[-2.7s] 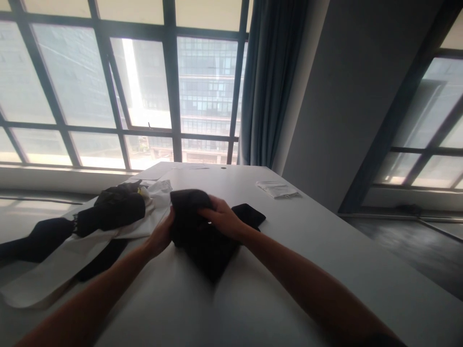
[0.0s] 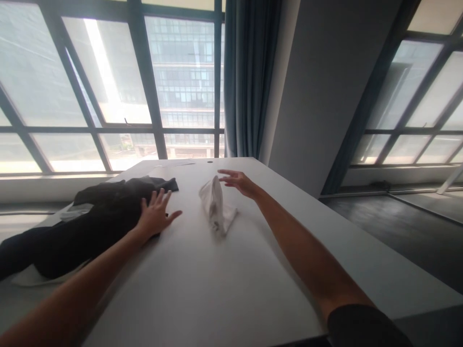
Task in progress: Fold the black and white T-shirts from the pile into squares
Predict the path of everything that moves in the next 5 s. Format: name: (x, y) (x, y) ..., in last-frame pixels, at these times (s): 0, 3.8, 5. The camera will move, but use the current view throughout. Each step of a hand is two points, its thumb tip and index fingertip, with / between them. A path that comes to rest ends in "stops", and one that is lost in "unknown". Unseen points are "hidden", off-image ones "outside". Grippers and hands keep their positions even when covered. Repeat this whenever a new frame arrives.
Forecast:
black Nike T-shirt: (94, 224) (123, 217) (206, 202)
small white garment: (217, 205) (75, 206) (75, 206)
left hand: (178, 210)/(168, 192) (132, 208)/(128, 203) (181, 231)/(181, 229)
right hand: (221, 178)/(216, 172) (241, 205)/(242, 205) unknown

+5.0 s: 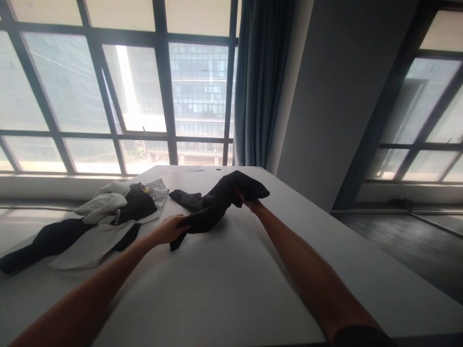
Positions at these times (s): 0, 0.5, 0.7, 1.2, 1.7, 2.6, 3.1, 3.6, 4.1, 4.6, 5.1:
black Nike T-shirt: (216, 204) (194, 202) (187, 206) (206, 219) (211, 227) (226, 228) (218, 238) (222, 231) (231, 217) (229, 207) (242, 203)

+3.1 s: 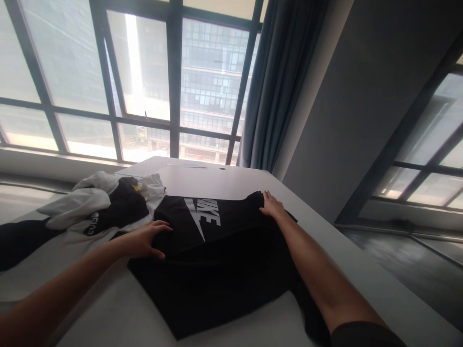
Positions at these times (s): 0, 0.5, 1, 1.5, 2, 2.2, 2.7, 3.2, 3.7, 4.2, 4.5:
black Nike T-shirt: (221, 258) (226, 252) (238, 233) (237, 221) (250, 215) (264, 216) (234, 219) (232, 213) (234, 221) (233, 225) (233, 241)
left hand: (162, 258)/(173, 232) (169, 244)/(173, 229) (176, 242)/(176, 235) (165, 211)/(161, 213) (174, 230)/(174, 217) (182, 239)/(186, 230) (180, 243)/(181, 237) (172, 234)/(175, 231) (164, 243)/(160, 245) (156, 248)/(154, 245) (146, 252)/(139, 249)

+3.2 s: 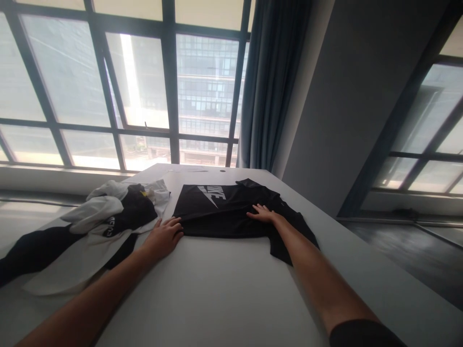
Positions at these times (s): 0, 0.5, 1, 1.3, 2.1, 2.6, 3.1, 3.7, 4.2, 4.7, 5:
black Nike T-shirt: (235, 211) (237, 218) (236, 220) (237, 234) (241, 226) (243, 231) (236, 240) (234, 241) (233, 237) (237, 230) (236, 228)
left hand: (182, 233)/(183, 231) (175, 240)/(172, 243) (169, 244)/(167, 242) (161, 246)/(155, 245) (168, 232)/(167, 225) (169, 240)/(173, 229) (171, 246)/(171, 234) (168, 237)/(163, 230) (178, 247)/(175, 231) (180, 233)/(178, 218) (179, 240)/(179, 224)
right hand: (248, 212)/(254, 204) (316, 241)/(296, 232) (310, 245)/(305, 240) (315, 241)/(314, 244) (307, 227)/(308, 231) (306, 240)/(307, 238) (299, 235)/(295, 228) (295, 219)/(298, 220) (290, 236)/(290, 227) (291, 231)/(297, 226) (290, 229)/(290, 223)

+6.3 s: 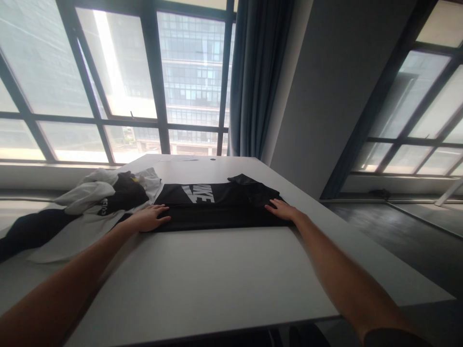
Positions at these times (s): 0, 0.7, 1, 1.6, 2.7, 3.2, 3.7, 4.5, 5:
black Nike T-shirt: (221, 206) (223, 223) (219, 234) (214, 238) (222, 222) stops
left hand: (170, 218)/(168, 208) (168, 219)/(168, 214) (162, 207)/(160, 199) (156, 205)/(159, 198) (154, 212)/(155, 212) (148, 214)/(152, 213) (161, 206)/(156, 212) (176, 218)/(179, 208) (179, 218)/(180, 208)
right hand: (264, 206)/(269, 200) (275, 214)/(278, 213) (271, 200)/(273, 194) (241, 189)/(246, 178) (288, 202)/(283, 201) (292, 207)/(286, 208) (288, 200)/(286, 205) (259, 203)/(262, 196) (269, 196)/(275, 190)

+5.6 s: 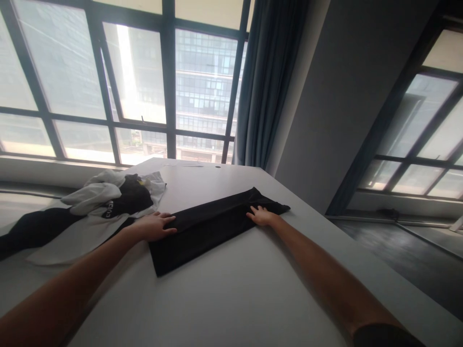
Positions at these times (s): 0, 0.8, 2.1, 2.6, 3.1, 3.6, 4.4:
black Nike T-shirt: (216, 226) (226, 225) (231, 217) stops
left hand: (177, 231)/(176, 218) (199, 261)/(204, 250) (209, 190)/(210, 201) (219, 204)/(217, 186) (213, 216)/(208, 213) (212, 233)/(210, 227) (211, 230)/(206, 222)
right hand: (245, 213)/(252, 207) (230, 198)/(233, 194) (252, 207)/(251, 212) (246, 219)/(246, 210) (247, 223)/(245, 219) (249, 231)/(243, 222) (252, 225)/(247, 216)

